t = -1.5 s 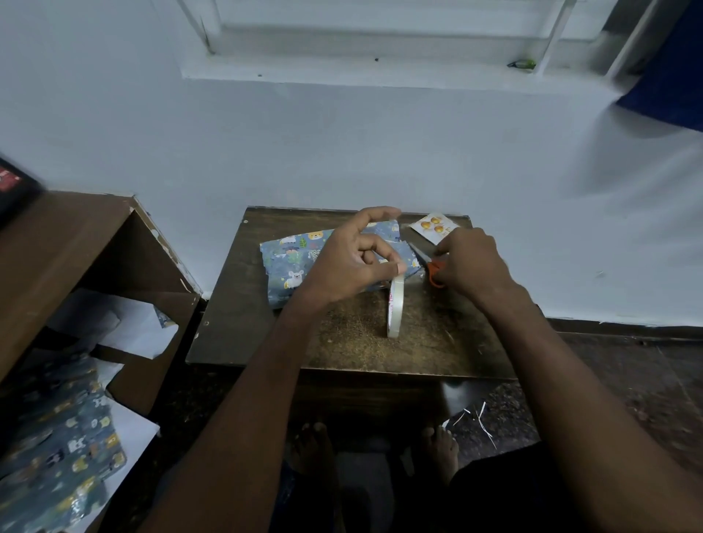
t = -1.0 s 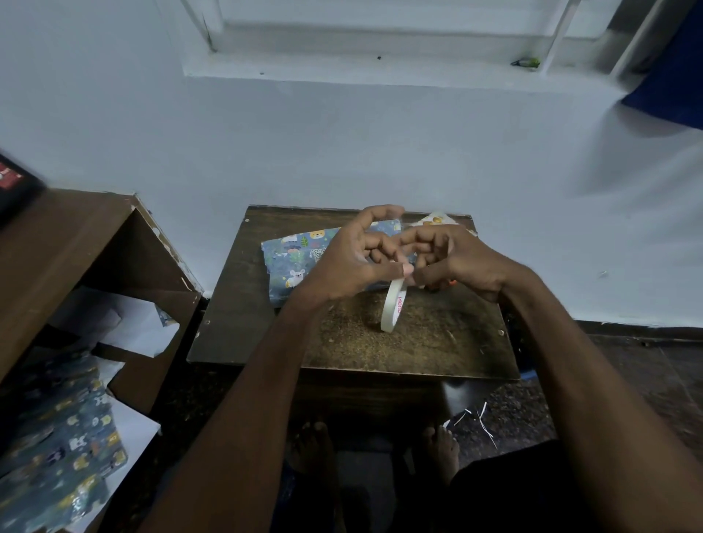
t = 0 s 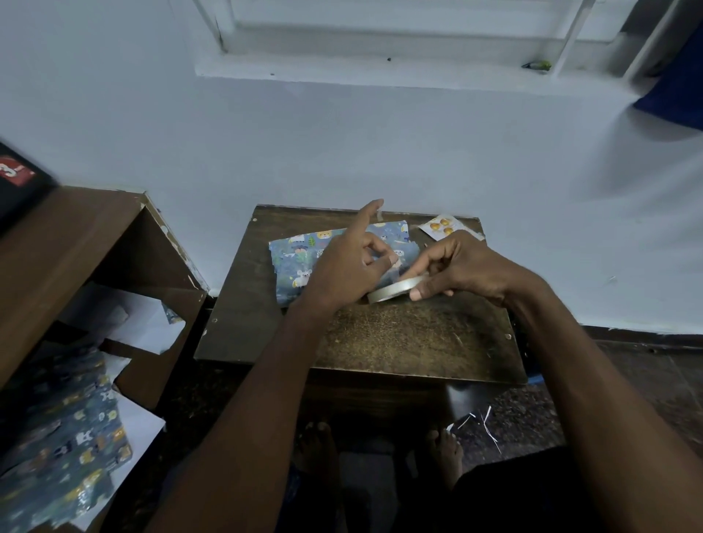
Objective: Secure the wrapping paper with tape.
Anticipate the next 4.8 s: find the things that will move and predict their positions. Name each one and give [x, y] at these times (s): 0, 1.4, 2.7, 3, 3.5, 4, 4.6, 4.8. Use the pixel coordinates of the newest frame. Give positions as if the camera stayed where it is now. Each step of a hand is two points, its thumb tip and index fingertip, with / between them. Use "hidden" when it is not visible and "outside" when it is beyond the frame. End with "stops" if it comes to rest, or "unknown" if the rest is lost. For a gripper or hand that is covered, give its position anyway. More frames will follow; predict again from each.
roll of clear tape: [397, 289] [396, 317] stops
left hand: [395, 256]/[380, 197] [339, 258]/[304, 193] [313, 267]/[308, 234] [324, 275]/[315, 247] [322, 276]/[311, 251] [321, 273]/[289, 227] [338, 248]/[356, 227] [373, 258]/[392, 242]
right hand: [413, 298]/[407, 281] [337, 260]/[339, 245] [342, 267]/[313, 250] [346, 258]/[319, 253] [342, 271]/[312, 260] [332, 274]/[306, 242] [370, 267]/[364, 267] [394, 295]/[389, 289]

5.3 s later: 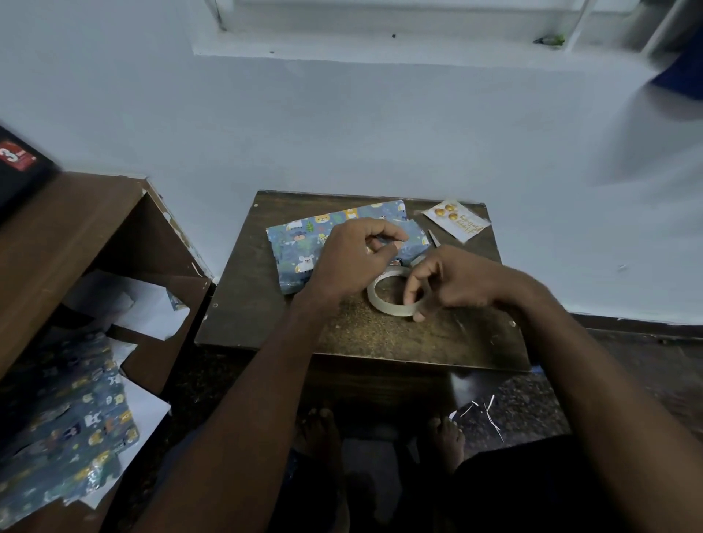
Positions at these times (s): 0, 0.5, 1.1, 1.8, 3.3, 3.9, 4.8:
roll of clear tape: [398, 292] [399, 258] [399, 265] [392, 275] [412, 285] [422, 286] [422, 284]
orange-handled scissors: [436, 242] [436, 242] [436, 242] hidden [447, 259] [477, 255] [455, 250]
left hand: [393, 245]/[401, 239] [406, 219]/[410, 240] [384, 211]/[395, 225] [394, 217]/[395, 221] [403, 245]/[425, 227] [398, 235]/[422, 223] [399, 232]/[427, 221]
right hand: [417, 321]/[409, 307] [421, 254]/[413, 246] [407, 261]/[405, 249] [402, 258]/[396, 254] [450, 259]/[463, 243] [494, 271]/[478, 259] [471, 267]/[450, 244]

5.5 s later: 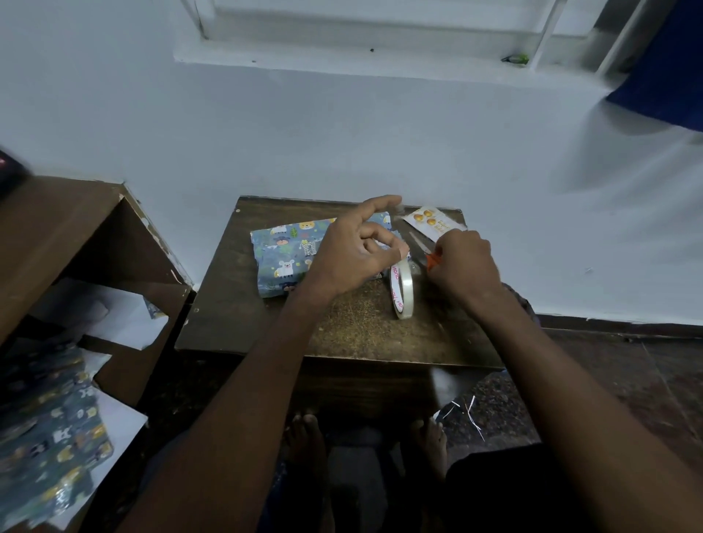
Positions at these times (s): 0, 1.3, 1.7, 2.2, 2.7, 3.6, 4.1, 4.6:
roll of clear tape: [402, 287] [386, 283] [367, 282] [367, 310] stops
gift in blue patterned wrapping paper: [314, 253] [314, 253] [314, 253] [324, 248] [326, 245] [329, 244] [327, 245] [320, 237]
left hand: [404, 249]/[396, 202] [390, 247]/[357, 203] [347, 236]/[307, 186] [346, 250]/[291, 190] [322, 253]/[331, 218] [321, 252]/[323, 231] [326, 250]/[312, 216] [344, 236]/[356, 232]
right hand: [435, 263]/[441, 261] [390, 274]/[393, 262] [375, 300]/[379, 283] [357, 259]/[359, 261] [345, 241]/[341, 232] [351, 245]/[330, 240] [347, 256]/[327, 233] [389, 314]/[376, 300]

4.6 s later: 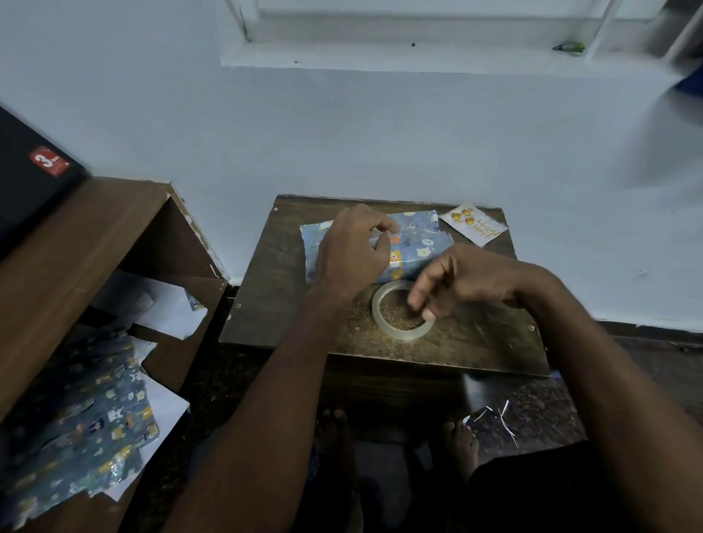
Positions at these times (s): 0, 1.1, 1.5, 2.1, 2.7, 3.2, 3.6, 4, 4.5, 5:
roll of clear tape: [403, 310] [410, 263] [399, 276] [417, 283] [415, 288] [415, 288] [424, 287] [415, 287] [420, 290] [418, 293]
left hand: [383, 236]/[394, 232] [421, 235]/[419, 235] [413, 225]/[415, 232] [416, 236]/[417, 227] [421, 238]/[417, 230] [413, 232]/[415, 231] [414, 228]/[415, 226] [421, 228]/[420, 228] [426, 251]/[428, 230] [425, 252]/[426, 226]
right hand: [428, 316]/[414, 301] [431, 254]/[426, 250] [415, 265]/[411, 264] [423, 262]/[409, 264] [414, 264]/[408, 252] [414, 265]/[400, 247] [416, 269]/[402, 269] [421, 266]/[417, 275] [427, 269]/[424, 269] [432, 281]/[430, 270]

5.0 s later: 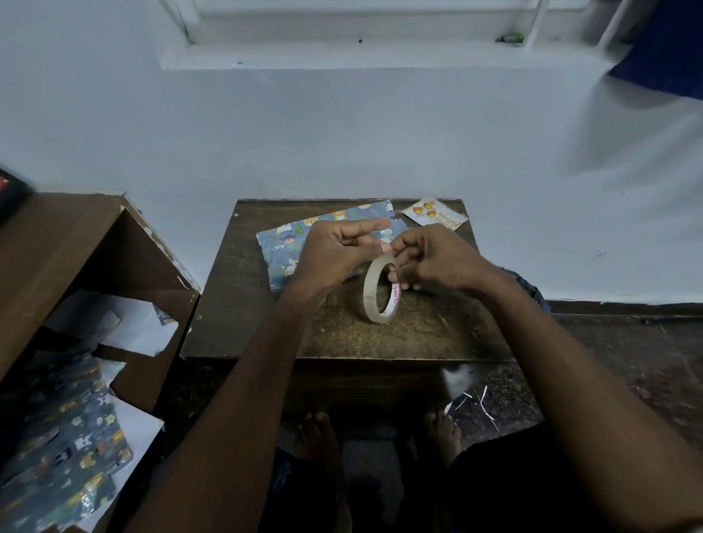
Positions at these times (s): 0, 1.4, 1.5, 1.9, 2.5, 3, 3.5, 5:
roll of clear tape: [382, 289] [394, 279] [395, 278] [392, 277] [393, 276] [393, 276] [391, 276] [385, 267]
orange-handled scissors: hidden [439, 230] [431, 227] [424, 245] [418, 242] [418, 241] [431, 228] hidden
left hand: [383, 248]/[383, 222] [364, 237]/[385, 217] [366, 236]/[386, 216] [363, 236]/[388, 212] [364, 237]/[389, 212] [363, 235]/[384, 208] [367, 238]/[375, 197] [382, 230]/[345, 189]
right hand: [394, 276]/[392, 265] [447, 242]/[447, 229] [444, 246]/[438, 231] [437, 267]/[423, 245] [432, 257]/[413, 233] [429, 252]/[411, 232] [439, 246]/[431, 224] [395, 257]/[389, 252]

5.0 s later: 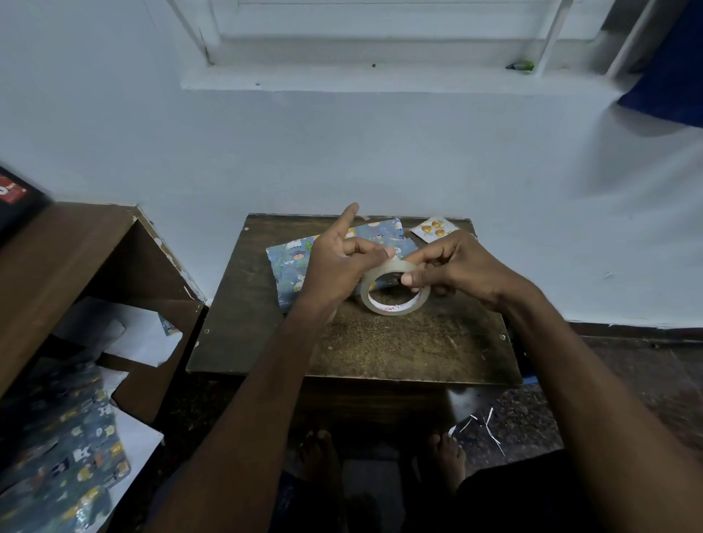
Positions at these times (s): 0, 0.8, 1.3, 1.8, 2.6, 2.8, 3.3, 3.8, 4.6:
roll of clear tape: [394, 287] [395, 321] stops
gift in blue patterned wrapping paper: [331, 263] [331, 263] [342, 266] stops
left hand: [392, 250]/[356, 207] [374, 265]/[347, 201] [375, 257]/[351, 207] [380, 264]/[383, 232] [373, 254]/[375, 221] [375, 258]/[380, 220] [375, 261]/[382, 224] [382, 264]/[386, 231] [386, 257]/[366, 224]
right hand: [405, 277]/[399, 271] [402, 266]/[412, 273] [382, 251]/[399, 241] [386, 253]/[398, 254] [375, 241]/[374, 241] [380, 241]/[376, 243] [391, 242]/[404, 241] [395, 237]/[400, 242] [383, 248]/[398, 243]

